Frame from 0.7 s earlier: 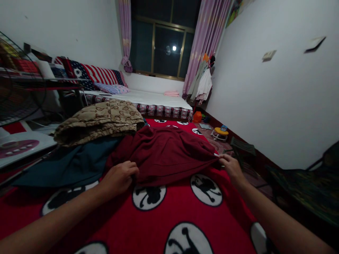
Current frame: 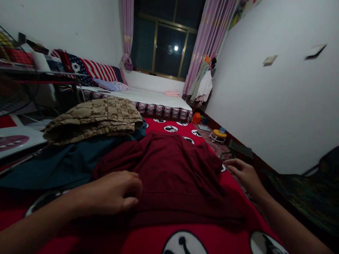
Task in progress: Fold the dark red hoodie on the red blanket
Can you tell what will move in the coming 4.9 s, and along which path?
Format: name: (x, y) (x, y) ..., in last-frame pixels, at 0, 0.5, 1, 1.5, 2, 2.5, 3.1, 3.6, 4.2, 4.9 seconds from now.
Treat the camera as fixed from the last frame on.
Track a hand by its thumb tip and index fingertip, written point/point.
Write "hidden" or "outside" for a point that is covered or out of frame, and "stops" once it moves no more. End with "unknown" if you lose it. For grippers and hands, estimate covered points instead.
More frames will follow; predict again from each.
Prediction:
dark red hoodie: (167, 176) (168, 174) (166, 175) (164, 176) (169, 171) (171, 165) (165, 166) (166, 168) (166, 167) (169, 160)
left hand: (132, 200)/(137, 201) (167, 214)/(178, 211) (160, 184)/(166, 176) (152, 146)/(155, 137) (152, 132)/(158, 127) (168, 166)/(171, 154) (136, 190)/(144, 181) (122, 185)/(131, 186) (113, 195)/(120, 199) (127, 150)/(132, 140)
right hand: (225, 167)/(223, 165) (221, 151)/(219, 142) (191, 156)/(189, 157) (180, 145)/(186, 143) (190, 133)/(191, 131) (178, 149)/(179, 142) (176, 178)/(172, 176) (211, 212)/(206, 204) (206, 206)/(208, 212) (156, 179)/(154, 166)

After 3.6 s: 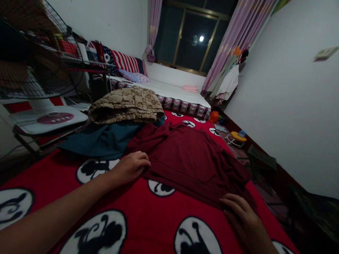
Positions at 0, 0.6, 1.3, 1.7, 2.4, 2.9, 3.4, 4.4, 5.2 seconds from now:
dark red hoodie: (185, 159) (186, 158) (187, 153) (190, 152) (192, 152) (191, 152) (192, 153) (191, 152) (182, 152)
left hand: (145, 166)/(151, 169) (138, 173)/(143, 177) (150, 137)/(154, 128) (152, 139)/(154, 139) (165, 130)/(163, 131) (150, 130)/(153, 127) unknown
right hand: (226, 210)/(220, 201) (222, 203)/(223, 208) (173, 167)/(172, 156) (174, 167)/(172, 157) (175, 167)/(174, 157) (177, 166)/(175, 158) (177, 166)/(176, 158) (188, 161)/(185, 157) (192, 128)/(193, 128)

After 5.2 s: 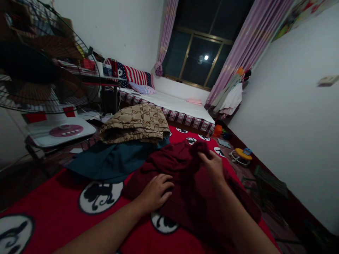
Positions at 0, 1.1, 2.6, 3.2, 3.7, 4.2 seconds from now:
dark red hoodie: (188, 180) (185, 180) (195, 184) (196, 179) (201, 184) (206, 190)
left hand: (170, 193)/(175, 188) (145, 174)/(150, 170) (182, 186)/(188, 182) (186, 196)/(189, 172) (186, 193)/(189, 170) (187, 193)/(187, 173)
right hand: (199, 154)/(199, 153) (209, 164)/(209, 166) (182, 143)/(185, 145) (186, 141)/(188, 146) (205, 155)/(208, 157) (224, 208)/(219, 199)

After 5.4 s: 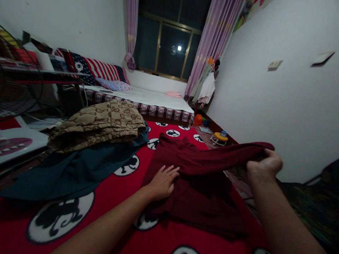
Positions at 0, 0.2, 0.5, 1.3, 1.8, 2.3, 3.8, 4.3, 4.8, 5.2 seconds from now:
dark red hoodie: (188, 180) (187, 180) (180, 178) (180, 176) (180, 174) (177, 172) (176, 176) (183, 174) (179, 178) (180, 178)
left hand: (172, 185)/(181, 178) (171, 167)/(172, 157) (158, 155)/(156, 149) (166, 152)/(165, 152) (169, 162)/(169, 162) (169, 160)/(168, 159) (141, 140)/(144, 133) (158, 117)/(160, 115) (172, 166)/(172, 157) (162, 172)/(170, 171)

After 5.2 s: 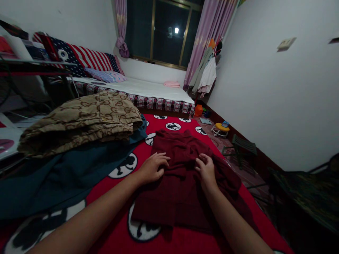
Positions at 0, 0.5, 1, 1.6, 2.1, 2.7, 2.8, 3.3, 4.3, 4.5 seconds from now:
dark red hoodie: (183, 176) (182, 174) (188, 175) (191, 176) (190, 175) (189, 176) (190, 177) (191, 176) (189, 175) (186, 179)
left hand: (163, 171)/(172, 170) (158, 205)/(167, 188) (158, 216)/(166, 212) (180, 215)/(174, 221) (153, 197)/(149, 196) (149, 199)/(144, 200) (158, 190)/(157, 186) (183, 169)/(179, 156) (190, 179)/(192, 181) (189, 178)/(189, 182)
right hand: (195, 157)/(199, 154) (182, 179)/(179, 170) (175, 212)/(166, 207) (196, 217)/(186, 213) (179, 231)/(179, 215) (178, 228)/(178, 216) (179, 226)/(178, 215) (200, 209)/(194, 200) (199, 137)/(196, 128) (201, 177)/(199, 167)

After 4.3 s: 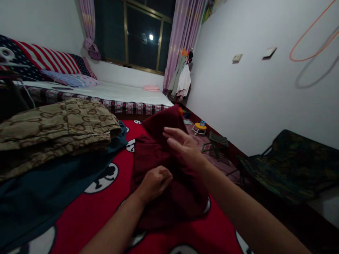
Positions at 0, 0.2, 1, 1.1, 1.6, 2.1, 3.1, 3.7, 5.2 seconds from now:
dark red hoodie: (169, 173) (168, 178) (163, 177) (163, 177) (162, 179) (157, 179) (161, 177) (155, 177) (154, 181)
left hand: (171, 177)/(174, 179) (171, 176)/(171, 180) (166, 173)/(170, 171) (162, 167)/(167, 161) (103, 136)/(108, 134) (59, 169)/(64, 160) (155, 183)/(158, 182) (124, 149)/(122, 150) (155, 156)/(158, 150)
right hand: (174, 138)/(171, 130) (180, 173)/(178, 164) (186, 199)/(183, 194) (184, 195)/(181, 183) (180, 196)/(176, 196) (182, 193)/(181, 197) (178, 146)/(173, 142) (170, 142)/(169, 141) (170, 189)/(169, 176)

